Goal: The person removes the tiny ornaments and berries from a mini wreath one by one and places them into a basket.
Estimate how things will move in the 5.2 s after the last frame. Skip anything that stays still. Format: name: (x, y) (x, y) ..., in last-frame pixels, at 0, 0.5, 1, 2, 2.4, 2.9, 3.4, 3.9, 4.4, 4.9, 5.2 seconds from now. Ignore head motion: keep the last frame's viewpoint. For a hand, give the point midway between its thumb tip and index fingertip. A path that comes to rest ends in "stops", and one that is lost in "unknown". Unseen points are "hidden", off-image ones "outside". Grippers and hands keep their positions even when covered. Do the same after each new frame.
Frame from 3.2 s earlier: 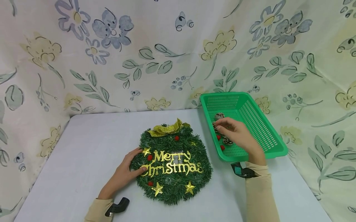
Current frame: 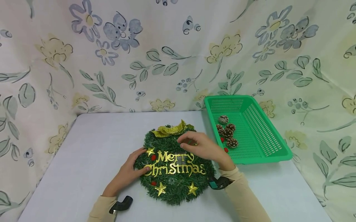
right hand: (178, 145) (169, 153) (160, 161) (152, 176) (149, 183) (150, 188) (151, 189) (152, 188) stops

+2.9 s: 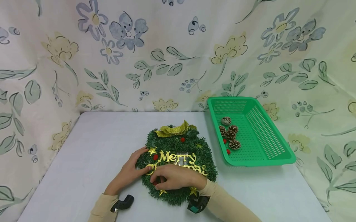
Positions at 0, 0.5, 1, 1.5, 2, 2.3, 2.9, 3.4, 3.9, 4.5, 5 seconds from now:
small red berry ornament: (156, 183) (156, 183) (157, 184) (157, 184) (158, 184) (158, 184) (158, 184) (160, 183) (164, 179) (167, 173) (172, 168)
right hand: (152, 187) (152, 189) (153, 188) (153, 189) (155, 189) (155, 189) (154, 190) (157, 188) (162, 185) (163, 178) (167, 174)

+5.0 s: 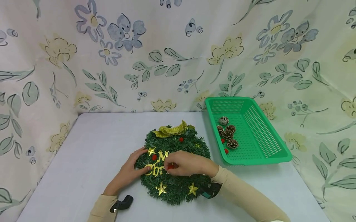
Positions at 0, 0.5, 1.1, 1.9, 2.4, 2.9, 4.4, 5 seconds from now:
small red berry ornament: (171, 167) (175, 162) (179, 160) (182, 149) (183, 145) (186, 142) (201, 135) (204, 133)
right hand: (166, 173) (171, 169) (176, 167) (177, 156) (178, 151) (183, 146) (197, 137) (200, 137)

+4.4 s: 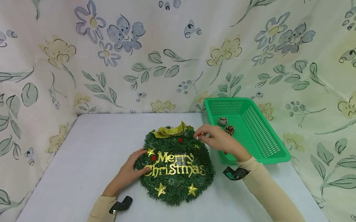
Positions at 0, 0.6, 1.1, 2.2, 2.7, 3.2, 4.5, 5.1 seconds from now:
small red berry ornament: (200, 135) (203, 134) (208, 131) (219, 125) (222, 124) (225, 123) (235, 123) (235, 126)
right hand: (196, 138) (199, 137) (204, 135) (216, 127) (220, 126) (222, 124) (232, 124) (232, 126)

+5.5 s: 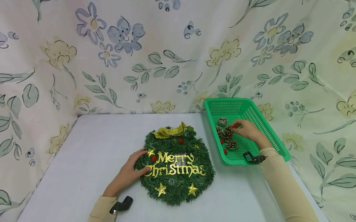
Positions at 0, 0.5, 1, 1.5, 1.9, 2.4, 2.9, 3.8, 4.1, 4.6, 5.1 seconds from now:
small red berry ornament: (233, 129) (257, 151) stops
right hand: (231, 128) (231, 129) (230, 125) (227, 122) (222, 120) (215, 118) (207, 118) (190, 121) (185, 122) (178, 126) (173, 130)

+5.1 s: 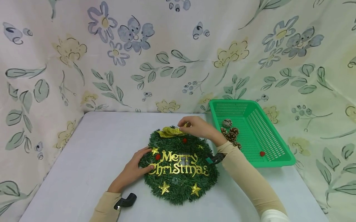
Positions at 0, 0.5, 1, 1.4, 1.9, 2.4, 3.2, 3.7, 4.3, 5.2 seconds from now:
right hand: (178, 129) (173, 133) (169, 136) (166, 138) (162, 142) (158, 146) (155, 151) (155, 155) (156, 158) (155, 159)

